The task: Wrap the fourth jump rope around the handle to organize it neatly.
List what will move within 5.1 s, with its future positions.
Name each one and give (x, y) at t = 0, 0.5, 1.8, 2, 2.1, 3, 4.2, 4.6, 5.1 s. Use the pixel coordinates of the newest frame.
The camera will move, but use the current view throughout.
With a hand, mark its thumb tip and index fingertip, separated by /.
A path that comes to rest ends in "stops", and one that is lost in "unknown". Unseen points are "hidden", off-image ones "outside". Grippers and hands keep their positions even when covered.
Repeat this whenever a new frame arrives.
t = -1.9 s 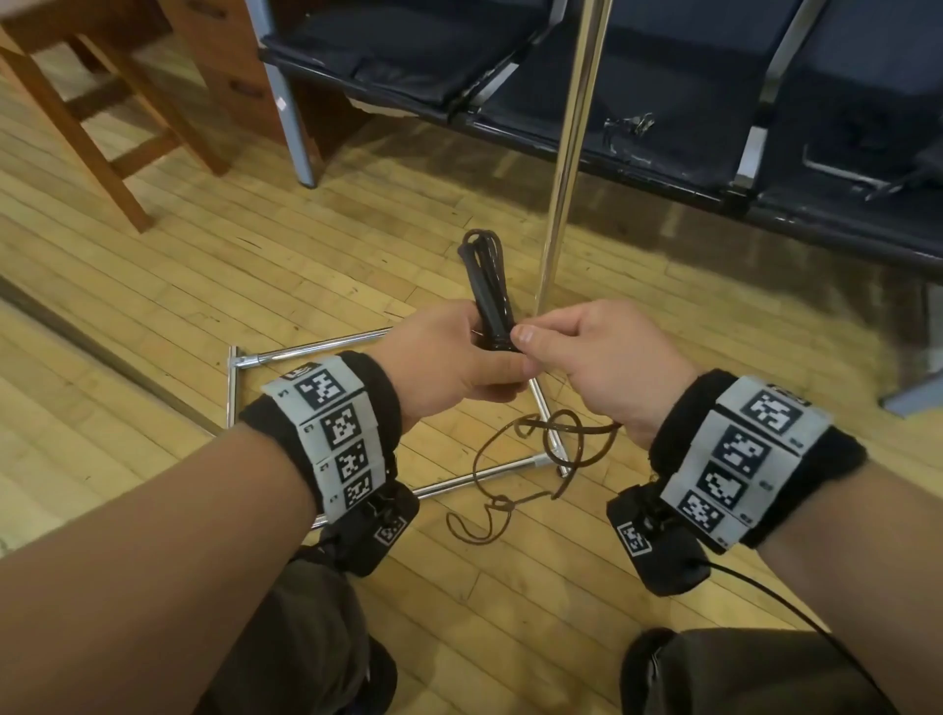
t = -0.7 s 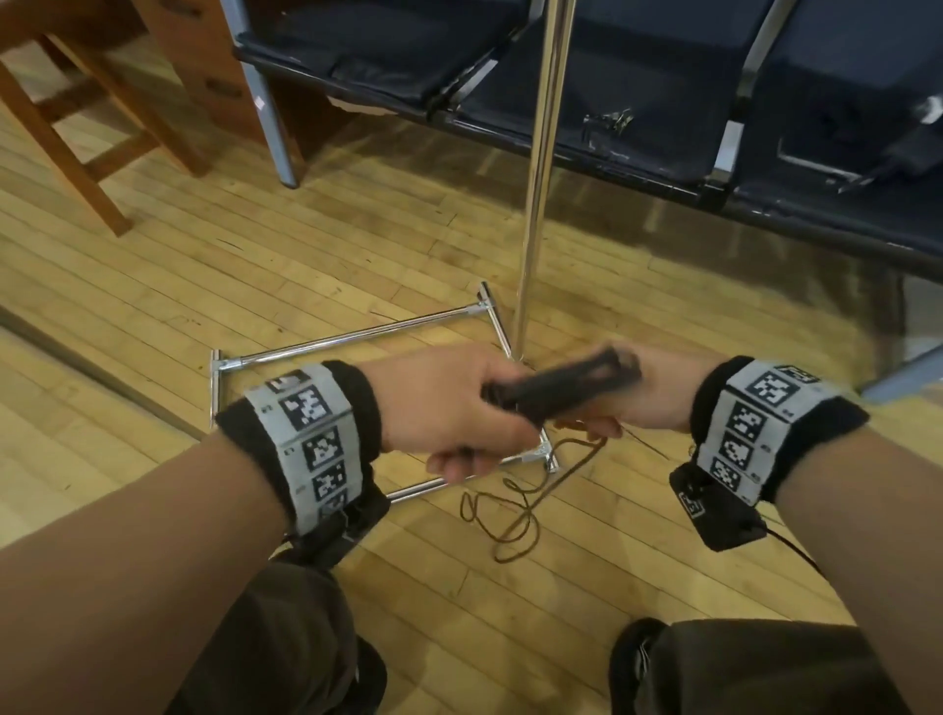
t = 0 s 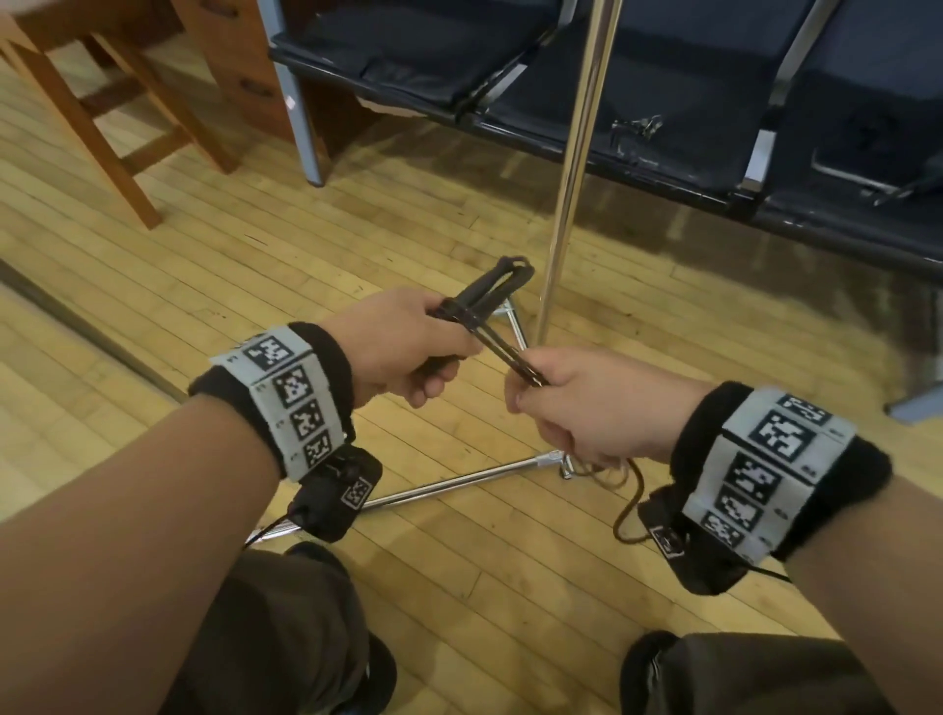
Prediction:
black jump rope: (464, 313) (449, 267) (513, 363) (506, 330) (511, 355) (508, 341) (528, 410) (524, 419) (496, 371)
left hand: (479, 345)/(473, 344) (459, 255)/(452, 274) (504, 396)/(502, 401) (523, 379)/(513, 368) (553, 343)/(525, 374) (542, 374)/(540, 365) (578, 421)/(549, 439) (529, 445)/(508, 452) (556, 348)/(530, 375)
right hand: (516, 389)/(510, 405) (570, 468)/(552, 465) (522, 380)/(537, 409) (534, 402)/(541, 434) (537, 418)/(549, 451) (528, 404)/(534, 439) (551, 447)/(566, 472) (538, 395)/(548, 406) (524, 411)/(526, 441)

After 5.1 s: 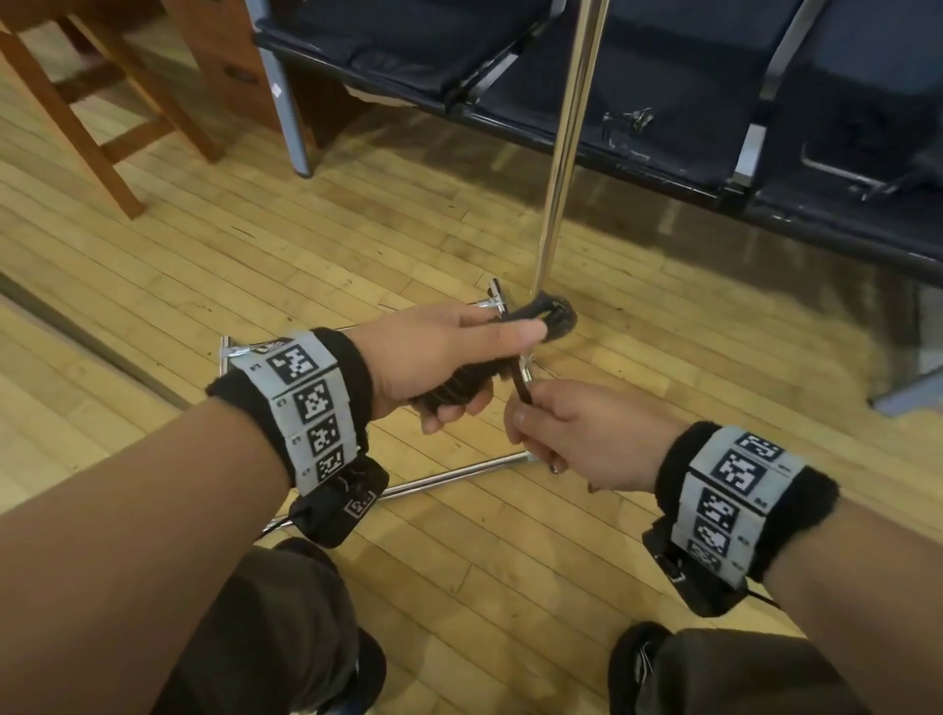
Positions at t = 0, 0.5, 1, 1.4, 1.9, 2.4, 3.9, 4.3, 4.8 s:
black jump rope: (483, 366) (500, 429) (484, 364) (548, 502) (476, 336) (560, 479) (482, 382) (484, 389) (476, 399)
left hand: (544, 342)/(518, 370) (506, 456)/(458, 465) (510, 413)/(508, 386) (540, 535)/(503, 533) (499, 374)/(494, 364) (563, 513)/(540, 498) (524, 344)/(533, 347) (523, 356)/(537, 346) (517, 367)/(530, 354)
right hand: (512, 406)/(514, 436) (501, 393)/(520, 401) (522, 424)/(521, 454) (538, 448)/(536, 456) (498, 375)/(499, 397) (551, 434)/(546, 444) (559, 357)/(558, 374) (556, 326)/(547, 326) (530, 343)/(515, 327)

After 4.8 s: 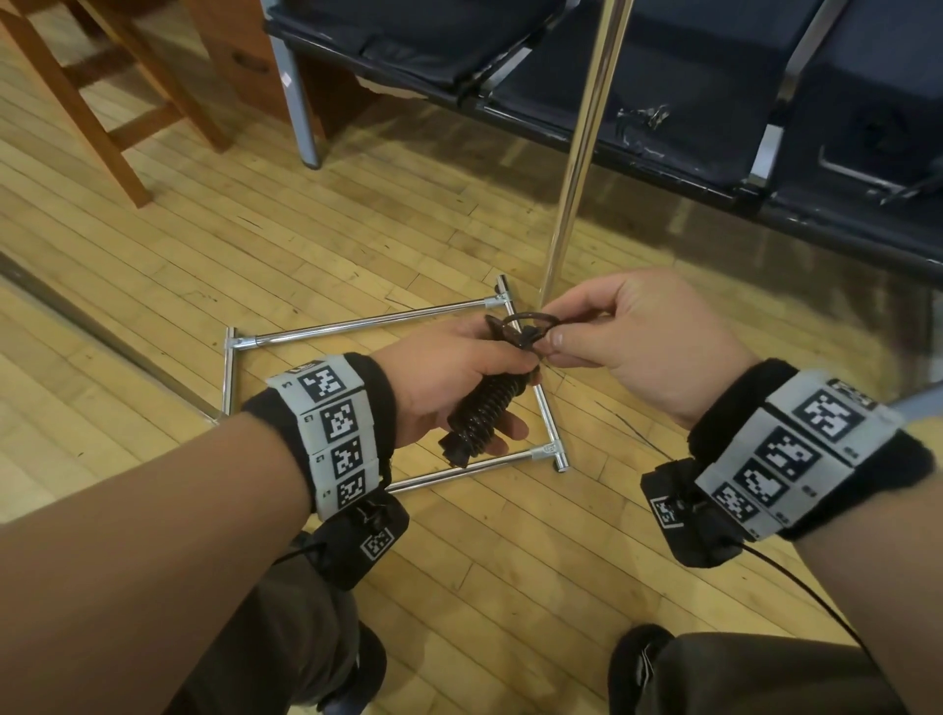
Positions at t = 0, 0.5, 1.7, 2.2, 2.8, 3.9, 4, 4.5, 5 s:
black jump rope: (488, 398) (488, 397) (492, 380) (491, 368) (477, 327) (484, 381) (484, 380) (503, 399) (466, 405)
left hand: (530, 366)/(544, 353) (531, 362)/(542, 351) (535, 313)/(535, 335) (539, 306)/(534, 330) (513, 252)/(536, 279) (537, 368)/(529, 336) (544, 365)/(532, 335) (537, 361)/(551, 335) (559, 354)/(535, 351)
right hand: (545, 342)/(530, 326) (550, 319)/(526, 321) (547, 337)/(534, 316) (546, 322)/(533, 301) (547, 301)/(528, 272) (538, 314)/(537, 332) (539, 310)/(552, 331) (541, 311)/(546, 322) (536, 301)/(540, 329)

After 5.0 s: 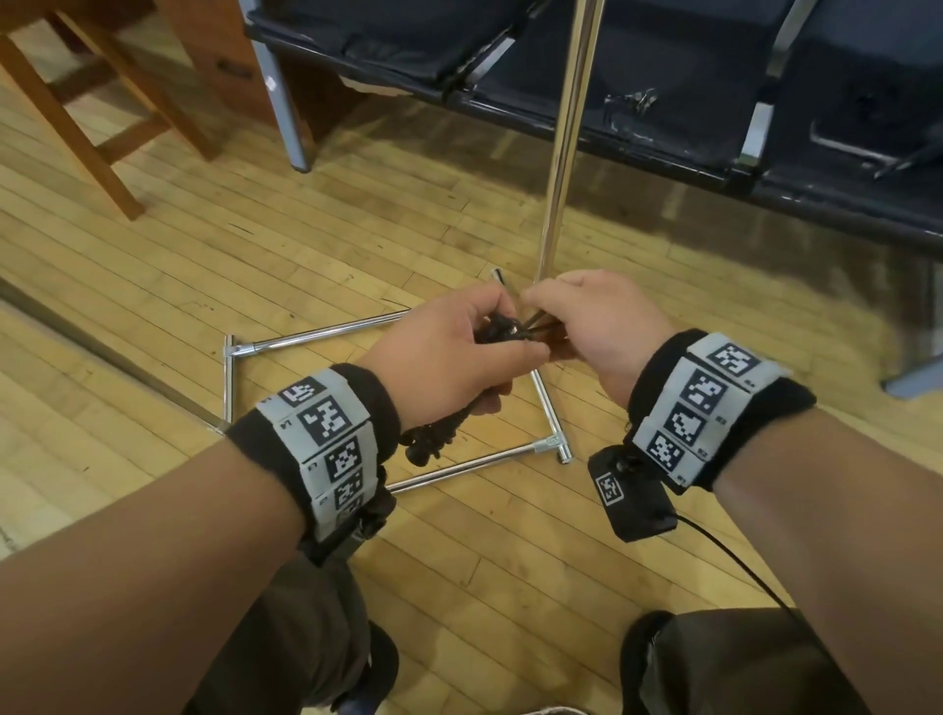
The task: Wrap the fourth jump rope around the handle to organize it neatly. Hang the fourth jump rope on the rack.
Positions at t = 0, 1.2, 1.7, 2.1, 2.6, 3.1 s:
black jump rope: (460, 401) (491, 376) (486, 249) hidden hidden hidden
left hand: (550, 345)/(525, 343) (518, 323)/(534, 312) (460, 179)/(470, 149) unknown
right hand: (526, 293)/(532, 321) (517, 281)/(498, 290) (490, 125)/(473, 143) unknown

